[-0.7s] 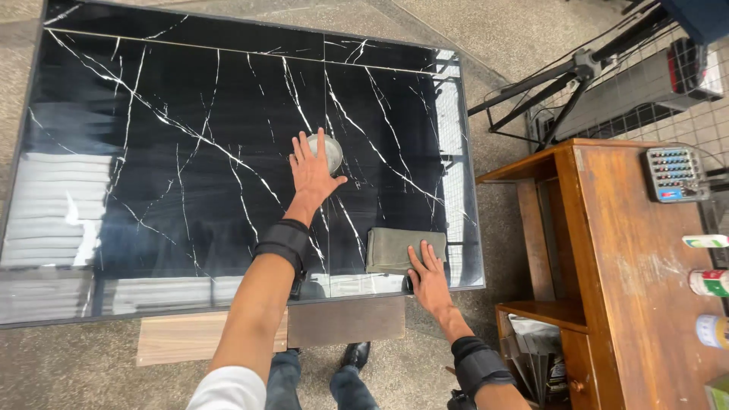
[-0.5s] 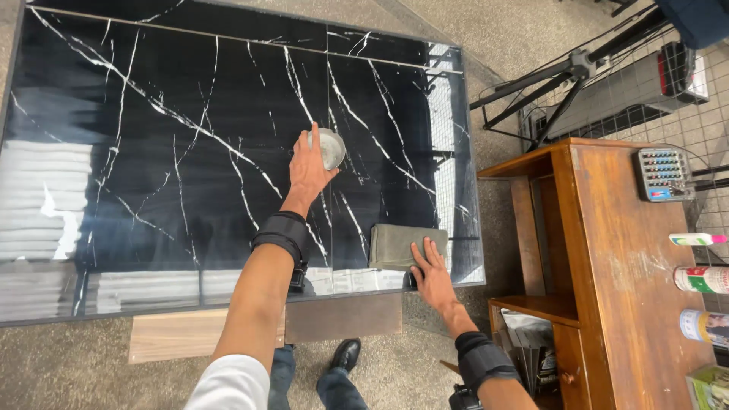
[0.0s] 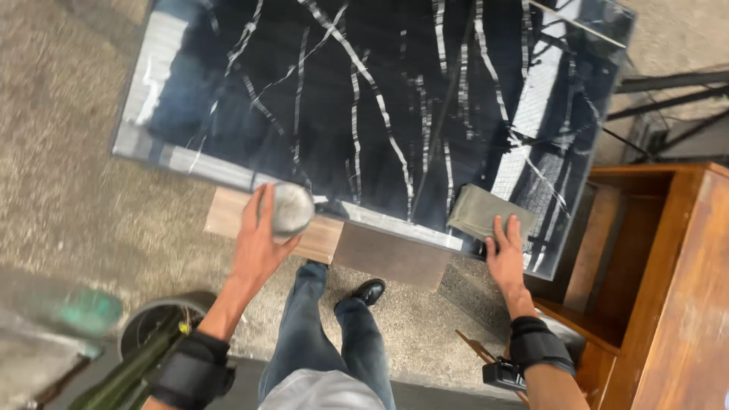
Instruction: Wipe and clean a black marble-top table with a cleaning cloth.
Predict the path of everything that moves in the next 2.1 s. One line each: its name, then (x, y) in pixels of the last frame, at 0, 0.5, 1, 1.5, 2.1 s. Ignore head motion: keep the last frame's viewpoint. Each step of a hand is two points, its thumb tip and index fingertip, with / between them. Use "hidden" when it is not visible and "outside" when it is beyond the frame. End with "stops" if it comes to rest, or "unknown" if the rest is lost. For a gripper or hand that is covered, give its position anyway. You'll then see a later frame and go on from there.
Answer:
round metal tin: (288, 211) (293, 240) (307, 231) (313, 238) (313, 238)
folded gray-green cleaning cloth: (490, 216) (490, 216) (490, 216) (443, 202) (426, 193)
left hand: (301, 238)/(269, 183) (298, 263)/(287, 225) (309, 252)/(304, 218) (386, 278)/(401, 260) (417, 208)/(416, 175)
right hand: (488, 238)/(498, 217) (483, 237)/(493, 217) (482, 235)/(493, 214) (439, 226)/(449, 202) (432, 209)/(448, 188)

